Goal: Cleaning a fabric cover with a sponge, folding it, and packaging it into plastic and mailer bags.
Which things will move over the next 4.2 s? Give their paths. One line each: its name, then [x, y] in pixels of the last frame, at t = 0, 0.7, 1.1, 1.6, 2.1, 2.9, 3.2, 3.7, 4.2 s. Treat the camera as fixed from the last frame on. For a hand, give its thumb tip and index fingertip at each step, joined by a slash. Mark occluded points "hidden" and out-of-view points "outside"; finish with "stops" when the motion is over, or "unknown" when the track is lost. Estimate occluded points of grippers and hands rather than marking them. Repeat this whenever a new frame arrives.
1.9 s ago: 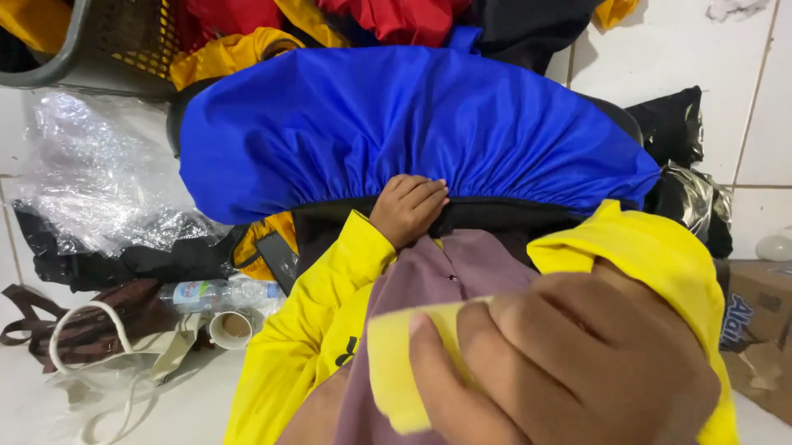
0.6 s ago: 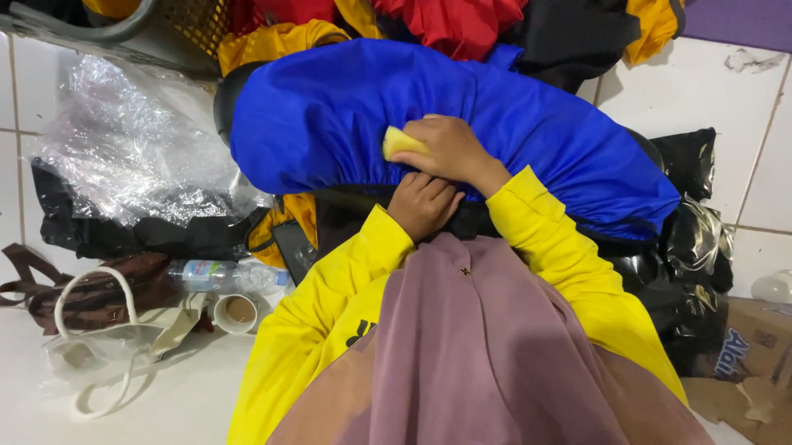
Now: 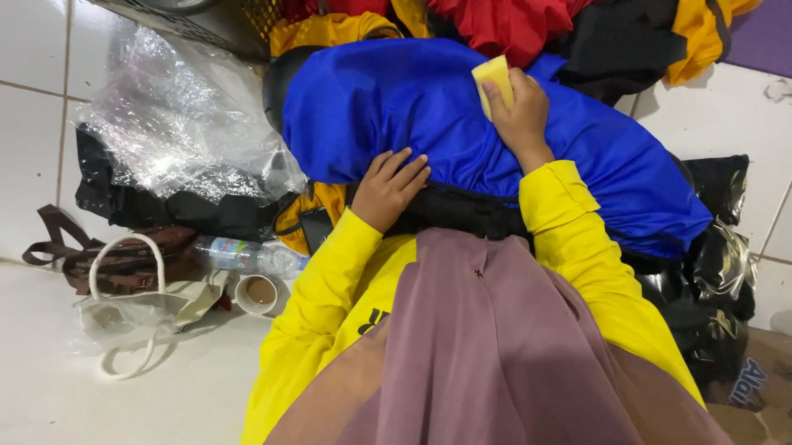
yellow sponge: [493, 84] [464, 86] [435, 52] [394, 134] [381, 119] [398, 208] [426, 194] [488, 165] [558, 83]
blue fabric cover: [470, 136] [463, 128] [470, 136] [493, 134] [494, 140] [499, 144] [540, 155] [556, 153] [550, 156]
left hand: [423, 180]/[429, 170] [405, 143]/[380, 98] [393, 152]/[375, 101] [412, 162]/[370, 105] [419, 166]/[360, 114] [350, 130]/[318, 145] [489, 158]/[489, 154] [490, 198]/[493, 179] [471, 195]/[480, 177]
right hand: [487, 81]/[503, 86] [454, 94]/[484, 106] [425, 58]/[450, 57] [389, 147]/[404, 133] [376, 136]/[392, 126] [397, 219]/[407, 198] [417, 234]/[420, 215] [489, 179]/[496, 159] [570, 88]/[573, 101]

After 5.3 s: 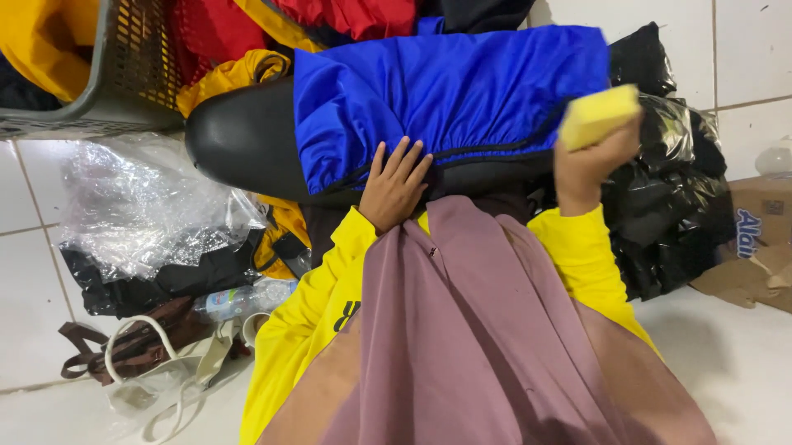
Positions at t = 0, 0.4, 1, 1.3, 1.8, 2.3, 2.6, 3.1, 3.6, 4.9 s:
yellow sponge: [599, 116] [440, 143] [500, 40] [446, 104] [486, 142] [383, 150] [385, 143] [391, 137] [387, 103] [331, 137]
blue fabric cover: [445, 105] [400, 105] [397, 111] [396, 114] [398, 111] [361, 110] [357, 112] [356, 113] [359, 115] [353, 126]
left hand: [426, 181]/[433, 155] [427, 187]/[411, 143] [440, 173]/[435, 152] [442, 173]/[434, 155] [445, 173]/[441, 151] [445, 193]/[438, 164] [418, 195]/[419, 185] [423, 174]/[410, 158] [431, 176]/[412, 144] [335, 161]/[305, 136]
right hand: [578, 104]/[627, 101] [413, 179]/[421, 124] [493, 49]/[514, 42] [447, 110]/[464, 106] [486, 139]/[495, 143] [376, 154]/[391, 151] [381, 132]/[379, 137] [392, 145]/[397, 132] [385, 105]/[395, 93] [327, 147]/[335, 134]

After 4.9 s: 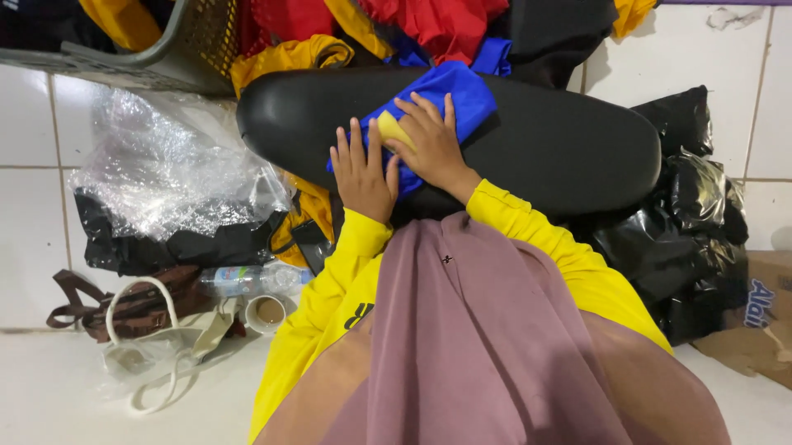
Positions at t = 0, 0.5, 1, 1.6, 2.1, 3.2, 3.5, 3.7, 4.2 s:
yellow sponge: [394, 130] [368, 153] [380, 139] [525, 96] [609, 106] [475, 78] [499, 98] [457, 158] [562, 113]
blue fabric cover: [421, 124] [418, 117] [412, 118] [417, 125] [443, 89] [460, 137] [460, 135] [481, 133] [498, 133]
left hand: [396, 154]/[374, 123] [374, 176]/[369, 155] [370, 166]/[333, 143] [374, 169]/[335, 134] [448, 172]/[467, 162] [451, 206]/[465, 202] [458, 213]/[471, 205] [476, 221]/[483, 214] [494, 109]/[520, 93]
right hand: [388, 139]/[398, 128] [367, 163]/[385, 154] [379, 155]/[398, 143] [514, 96]/[533, 106] [593, 109]/[624, 87] [475, 86]/[489, 83] [505, 108]/[502, 96] [468, 161]/[453, 153] [552, 118]/[550, 111]

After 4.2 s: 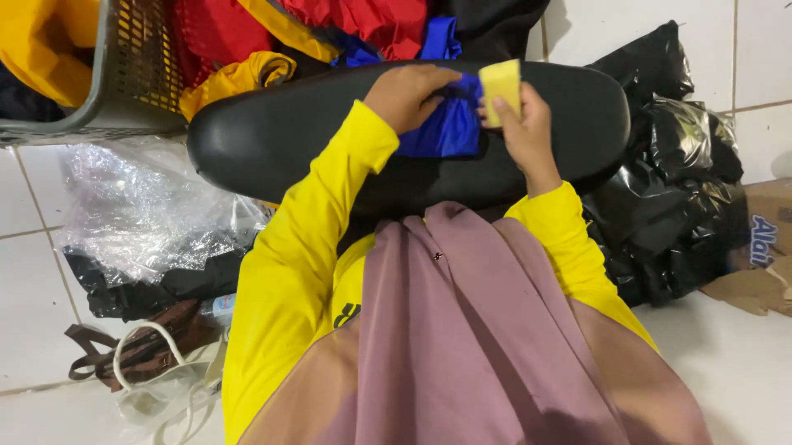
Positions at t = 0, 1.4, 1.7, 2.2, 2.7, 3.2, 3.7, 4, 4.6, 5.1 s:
yellow sponge: [500, 91] [503, 104] [534, 101] [462, 91] [478, 92] [521, 138] [520, 150] stops
blue fabric cover: [445, 121] [447, 103] [451, 141] [441, 143] [441, 143] [434, 141] [446, 115] [410, 126] [407, 128] [399, 132]
left hand: [437, 97]/[460, 76] [438, 107]/[422, 95] [451, 174]/[444, 177] [443, 177]/[437, 181] [440, 174]/[434, 178] [432, 171]/[427, 177] [443, 169]/[447, 163] [426, 177]/[419, 149] [167, 203]/[139, 212] [186, 208]/[160, 211]
right hand: [495, 97]/[494, 88] [506, 104]/[507, 113] [553, 93]/[527, 112] [458, 90]/[477, 105] [469, 92]/[495, 106] [516, 133]/[537, 152] [450, 190]/[442, 178] [419, 145]/[415, 130] [412, 143]/[418, 129] [402, 146]/[415, 129]

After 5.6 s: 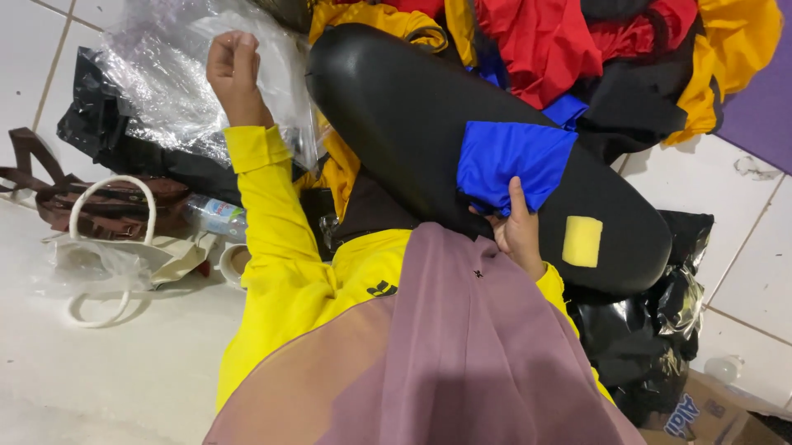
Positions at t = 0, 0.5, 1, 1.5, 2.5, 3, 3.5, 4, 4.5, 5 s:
blue fabric cover: [514, 164] [521, 161] [518, 155] [597, 185] [554, 165] [573, 206] [601, 200] [576, 191] [565, 186] [534, 189]
clear plastic bag: [235, 56] [497, 128] [406, 166] [461, 114] [470, 106] [500, 76] [497, 89] [499, 86] [514, 85] [532, 80]
left hand: [250, 38]/[247, 46] [416, 167]/[415, 169] [386, 94]/[380, 101] [473, 112]/[503, 66] [409, 132]/[408, 130] [520, 131]/[520, 128] [522, 173]/[518, 169] [532, 146]/[532, 146] [540, 155]/[545, 151] [543, 153]/[541, 150]
right hand: [517, 179]/[519, 168] [521, 177]/[516, 171] [526, 168]/[518, 162] [583, 210]/[595, 202] [554, 184]/[569, 179] [555, 231]/[601, 224] [589, 225]/[604, 230] [574, 208]/[583, 207] [568, 203]/[574, 195] [533, 201]/[552, 188]

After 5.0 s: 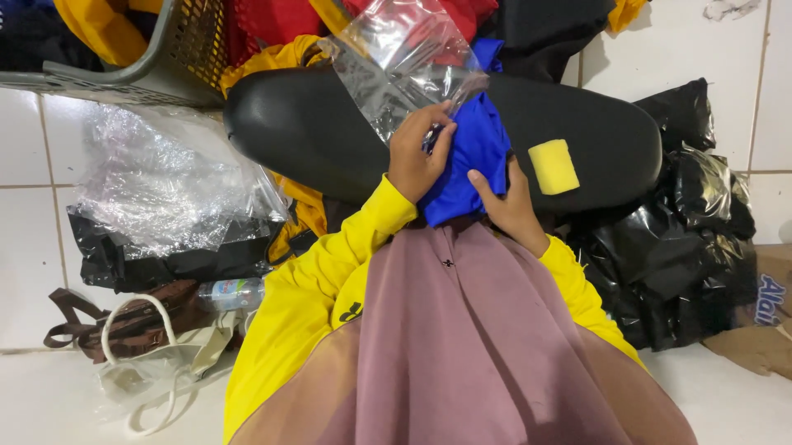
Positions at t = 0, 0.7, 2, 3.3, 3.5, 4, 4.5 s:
blue fabric cover: [470, 158] [472, 160] [501, 160] [474, 151] [477, 147] [515, 130] [410, 179]
clear plastic bag: [406, 68] [414, 77] [426, 62] [425, 85] [428, 78] [477, 79] [371, 127]
left hand: [453, 125]/[449, 124] [474, 158]/[474, 157] [431, 136]/[446, 126] [431, 177]/[485, 145] [442, 181]/[487, 152] [493, 195]/[501, 167] [402, 234]/[392, 228]
right hand: [472, 170]/[489, 148] [485, 166]/[485, 167] [513, 164]/[527, 147] [498, 158]/[520, 149] [502, 146]/[522, 141] [516, 168]/[565, 120] [433, 209]/[420, 179]

